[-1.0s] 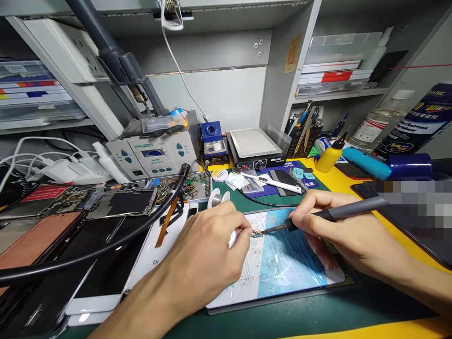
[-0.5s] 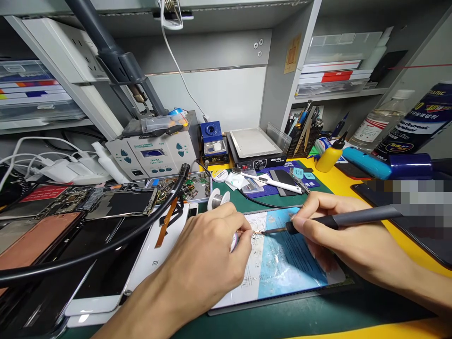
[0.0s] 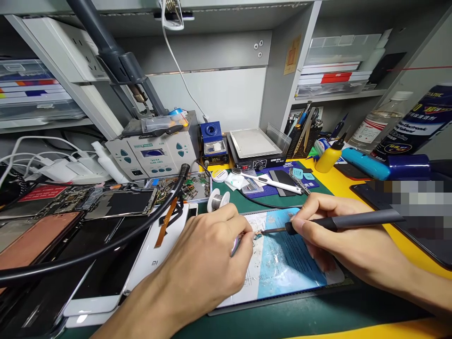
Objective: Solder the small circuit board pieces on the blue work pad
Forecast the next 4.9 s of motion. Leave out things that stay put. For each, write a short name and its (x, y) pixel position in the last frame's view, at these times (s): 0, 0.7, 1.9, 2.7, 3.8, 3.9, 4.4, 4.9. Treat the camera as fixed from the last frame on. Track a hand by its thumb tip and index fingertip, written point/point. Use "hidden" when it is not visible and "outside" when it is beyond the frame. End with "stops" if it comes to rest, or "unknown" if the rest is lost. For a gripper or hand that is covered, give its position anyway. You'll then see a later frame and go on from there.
gray soldering iron: (335, 223) (342, 227) (342, 232) (345, 232) (345, 239) (345, 240) (346, 237) (348, 240)
small blue circuit board: (254, 236) (249, 241) (245, 240) stops
left hand: (247, 232)/(251, 243) (252, 244)/(252, 243) (249, 242)/(252, 244) (248, 242)/(248, 241) (246, 238)/(243, 236) stops
right hand: (289, 226)/(306, 235) (288, 229)/(307, 240) (289, 228)/(301, 241) (290, 228)/(299, 241) (290, 236)/(298, 245) (291, 238)/(299, 246) (292, 235)/(301, 246) (290, 239)/(299, 245)

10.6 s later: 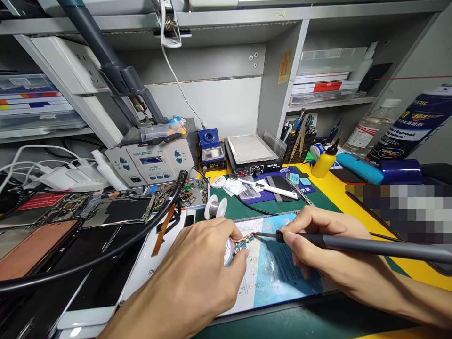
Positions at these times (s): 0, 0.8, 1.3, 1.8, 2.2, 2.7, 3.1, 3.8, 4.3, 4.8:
small blue circuit board: (241, 245) (241, 245) (241, 245) (240, 235) (246, 242) (250, 246) stops
left hand: (239, 246)/(240, 244) (239, 247)/(240, 244) (240, 246)/(239, 242) (240, 235)/(239, 239) (235, 237)/(238, 253) (236, 247)/(243, 258) (239, 240)/(243, 255) (240, 242)/(243, 254) stops
right hand: (286, 238)/(297, 251) (284, 237)/(295, 251) (283, 237)/(289, 249) (281, 237)/(283, 244) (287, 226)/(298, 241) (281, 236)/(298, 250) (284, 236)/(297, 252) (283, 238)/(300, 248) (284, 238)/(299, 249) (284, 240)/(302, 247)

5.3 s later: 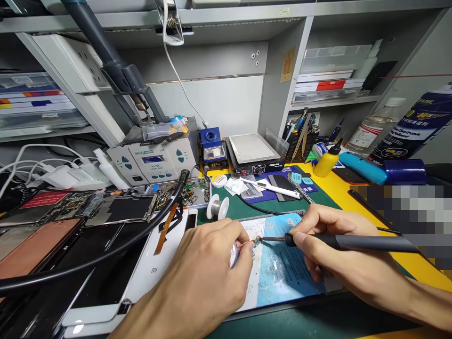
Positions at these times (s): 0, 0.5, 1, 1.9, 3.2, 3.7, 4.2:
gray soldering iron: (341, 242) (340, 242) (342, 242) (340, 233) (329, 225) stops
small blue circuit board: (256, 242) (256, 243) (257, 242) (257, 243) (257, 243) (257, 244) (250, 252)
white spool of copper desoldering wick: (234, 254) (236, 255) (238, 255) (236, 255) (238, 256) (239, 257) (240, 261)
left hand: (243, 242)/(248, 254) (246, 243)/(248, 256) (248, 243)/(252, 254) (244, 244)/(250, 255) (245, 241)/(250, 255) (245, 241)/(250, 256) (252, 255)/(251, 256)
right hand: (287, 238)/(304, 249) (290, 237)/(302, 251) (289, 239)/(302, 247) (290, 232)/(308, 242) (295, 211)/(306, 233) stops

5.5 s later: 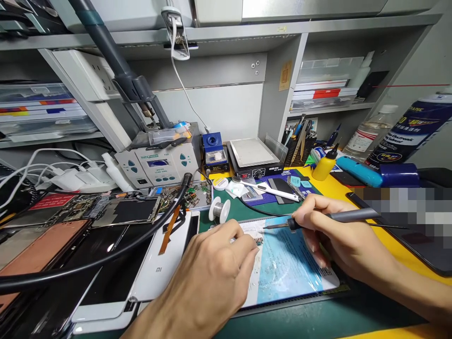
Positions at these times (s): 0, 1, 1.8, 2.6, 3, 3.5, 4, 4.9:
gray soldering iron: (327, 219) (328, 231) (330, 235) (330, 234) (331, 232) (330, 229) (330, 231) (330, 235)
small blue circuit board: (258, 241) (249, 248) stops
white spool of copper desoldering wick: (234, 241) (239, 262) stops
left hand: (251, 248)/(256, 261) (248, 249)/(254, 254) stops
right hand: (294, 214)/(304, 227) (288, 233)/(299, 241) (288, 237)/(300, 245) (285, 238)/(301, 244) (284, 234)/(302, 240) (286, 232)/(302, 239) (286, 237)/(301, 242) (288, 237)/(300, 243)

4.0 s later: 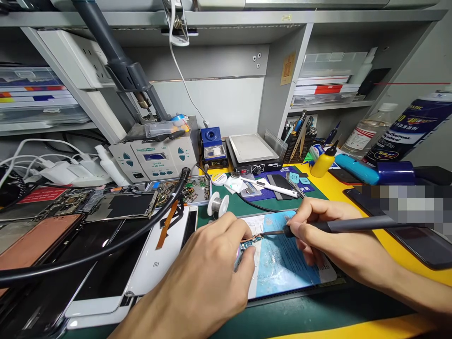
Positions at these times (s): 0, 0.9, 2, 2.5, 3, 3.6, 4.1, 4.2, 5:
gray soldering iron: (331, 226) (329, 229) (330, 229) (329, 229) (331, 226) (329, 219) (327, 215) (328, 214) (330, 225)
small blue circuit board: (248, 244) (248, 244) (248, 243) (247, 243) (248, 245) (259, 247) (260, 238) stops
white spool of copper desoldering wick: (238, 256) (239, 255) (238, 256) (238, 256) (238, 259) (240, 254) (236, 243) stops
left hand: (247, 247)/(252, 247) (247, 245)/(254, 246) (249, 247)/(254, 247) (248, 246)/(253, 246) (248, 249)/(251, 251) (247, 243)/(251, 254) (241, 246)/(253, 258) (238, 247)/(252, 258) (241, 249)/(251, 262)
right hand: (286, 231)/(300, 236) (287, 232)/(299, 237) (288, 233)/(301, 238) (285, 233)/(300, 239) (287, 227)/(303, 236) (292, 212)/(307, 228) (293, 211)/(308, 225) (294, 211)/(308, 224) (292, 233)/(305, 237)

